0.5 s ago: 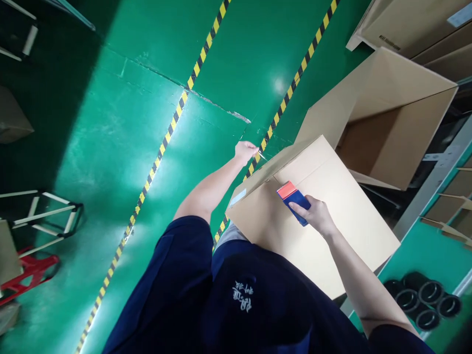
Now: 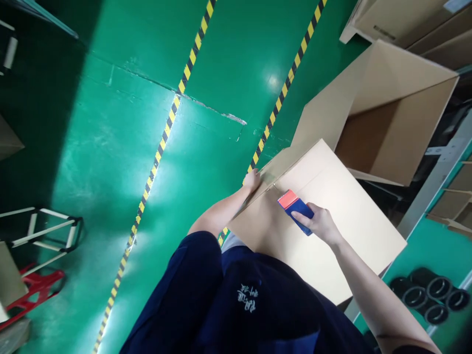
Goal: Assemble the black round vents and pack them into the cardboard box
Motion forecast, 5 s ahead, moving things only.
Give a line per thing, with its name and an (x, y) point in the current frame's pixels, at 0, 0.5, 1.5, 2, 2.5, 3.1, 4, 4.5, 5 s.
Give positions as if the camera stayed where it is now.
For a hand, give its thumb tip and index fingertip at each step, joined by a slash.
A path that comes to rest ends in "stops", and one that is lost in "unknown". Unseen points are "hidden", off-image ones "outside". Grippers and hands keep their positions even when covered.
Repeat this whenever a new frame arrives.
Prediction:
closed cardboard box: (317, 218) (330, 228) (357, 246) (375, 258) (354, 255) (341, 244) (341, 244) (350, 246) (338, 237)
orange and blue tape dispenser: (296, 209) (315, 214) (408, 306) (416, 318) (388, 310) (420, 353) (409, 311) (379, 319) (303, 321)
right hand: (292, 211)/(308, 218) (287, 211)/(300, 214) (362, 282)/(365, 281) (373, 295)/(374, 291) (347, 271)/(348, 273) (381, 321)/(364, 311) (375, 290)/(358, 291) (360, 304)/(344, 304) (295, 314)/(286, 315)

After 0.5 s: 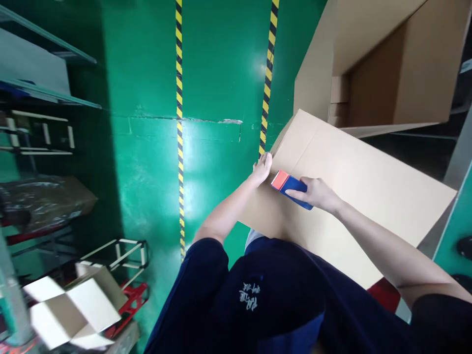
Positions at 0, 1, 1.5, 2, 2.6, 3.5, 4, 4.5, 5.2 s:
closed cardboard box: (335, 198) (374, 211) (402, 220) (376, 221) (361, 213) (361, 213) (371, 213) (358, 206) (361, 233)
orange and blue tape dispenser: (292, 188) (408, 247) (432, 259) (406, 255) (439, 285) (416, 254) (399, 274) (336, 295) (354, 303)
right hand: (285, 193)/(300, 193) (405, 251)/(411, 249) (430, 264)/(434, 260) (389, 242)/(390, 245) (445, 292)/(421, 284) (422, 256)/(401, 261) (405, 275)/(388, 279) (336, 296)/(328, 298) (356, 310)/(341, 299)

